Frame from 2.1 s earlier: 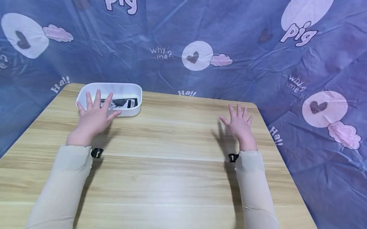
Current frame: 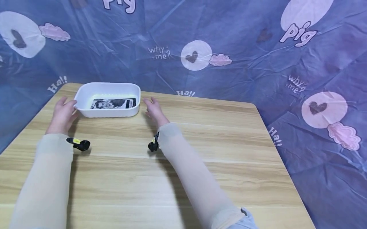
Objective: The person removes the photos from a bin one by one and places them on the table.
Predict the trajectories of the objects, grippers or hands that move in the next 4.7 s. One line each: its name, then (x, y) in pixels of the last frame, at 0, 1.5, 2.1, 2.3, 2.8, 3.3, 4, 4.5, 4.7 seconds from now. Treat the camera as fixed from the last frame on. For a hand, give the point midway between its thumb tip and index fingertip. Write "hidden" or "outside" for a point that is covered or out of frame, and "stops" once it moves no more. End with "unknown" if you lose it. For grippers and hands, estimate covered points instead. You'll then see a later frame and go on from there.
white plastic bin: (107, 100) (146, 114) (168, 129) stops
black-and-white photo of a couple: (110, 104) (145, 118) (165, 135) stops
left hand: (71, 98) (120, 116) (140, 132) stops
right hand: (150, 97) (178, 117) (202, 138) (202, 137) (187, 114) (174, 122) (173, 132) (172, 129) (172, 128)

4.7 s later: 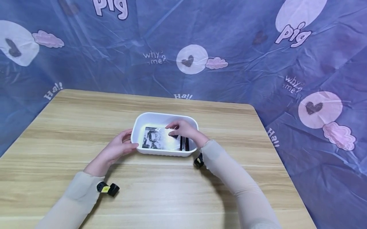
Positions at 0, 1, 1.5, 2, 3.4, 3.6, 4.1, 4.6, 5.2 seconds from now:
black-and-white photo of a couple: (162, 139) (168, 116) (206, 105) (202, 111) stops
right hand: (170, 132) (184, 112) (215, 108) (212, 114) (171, 126) (171, 129) (172, 136) stops

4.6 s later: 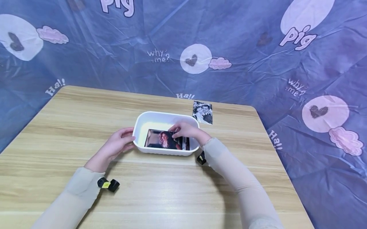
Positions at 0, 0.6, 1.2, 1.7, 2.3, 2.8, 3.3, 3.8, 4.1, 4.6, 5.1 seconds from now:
color photo of a red-haired woman: (165, 140) (165, 139) (166, 134) (169, 120) (222, 105) (224, 115) (221, 118) stops
right hand: (173, 135) (173, 134) (174, 128) (184, 113) (234, 108) (236, 118) (238, 117) (214, 103) (182, 116) (172, 131) (172, 133)

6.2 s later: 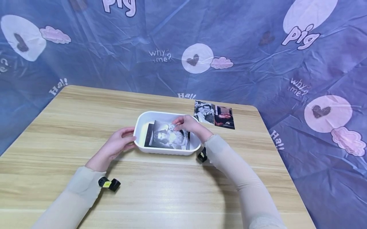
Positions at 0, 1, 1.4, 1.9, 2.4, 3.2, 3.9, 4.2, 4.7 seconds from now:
black-and-white photo of a woman in a gown: (170, 135) (210, 98) (246, 111) (247, 121) stops
right hand: (176, 127) (225, 98) (260, 111) (260, 122) (260, 119) (192, 103) (171, 131) (172, 133) (173, 125)

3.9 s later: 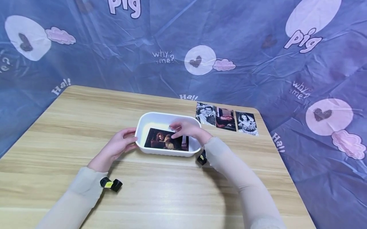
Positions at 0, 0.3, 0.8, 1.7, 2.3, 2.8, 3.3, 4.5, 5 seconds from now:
dark color photo of an embracing couple: (164, 139) (164, 138) (164, 134) (219, 126) (213, 139) stops
right hand: (173, 132) (174, 134) (175, 126) (236, 131) (226, 145) (227, 135) (190, 113) (175, 135) (176, 130)

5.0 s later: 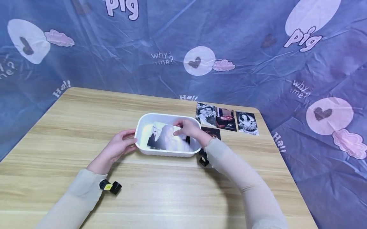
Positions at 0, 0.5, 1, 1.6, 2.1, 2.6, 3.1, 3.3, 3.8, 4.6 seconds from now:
color photo of a woman against a pale sky: (169, 137) (172, 123) (223, 120) (241, 148) (237, 149) stops
color photo of a man in a suit: hidden (172, 143) (172, 143) (172, 143) (172, 143) (172, 143) (172, 143) (172, 143) (172, 145) (170, 133)
right hand: (176, 132) (186, 117) (237, 121) (253, 149) (252, 146) (221, 116) (179, 128) (177, 133) (177, 139) (180, 124)

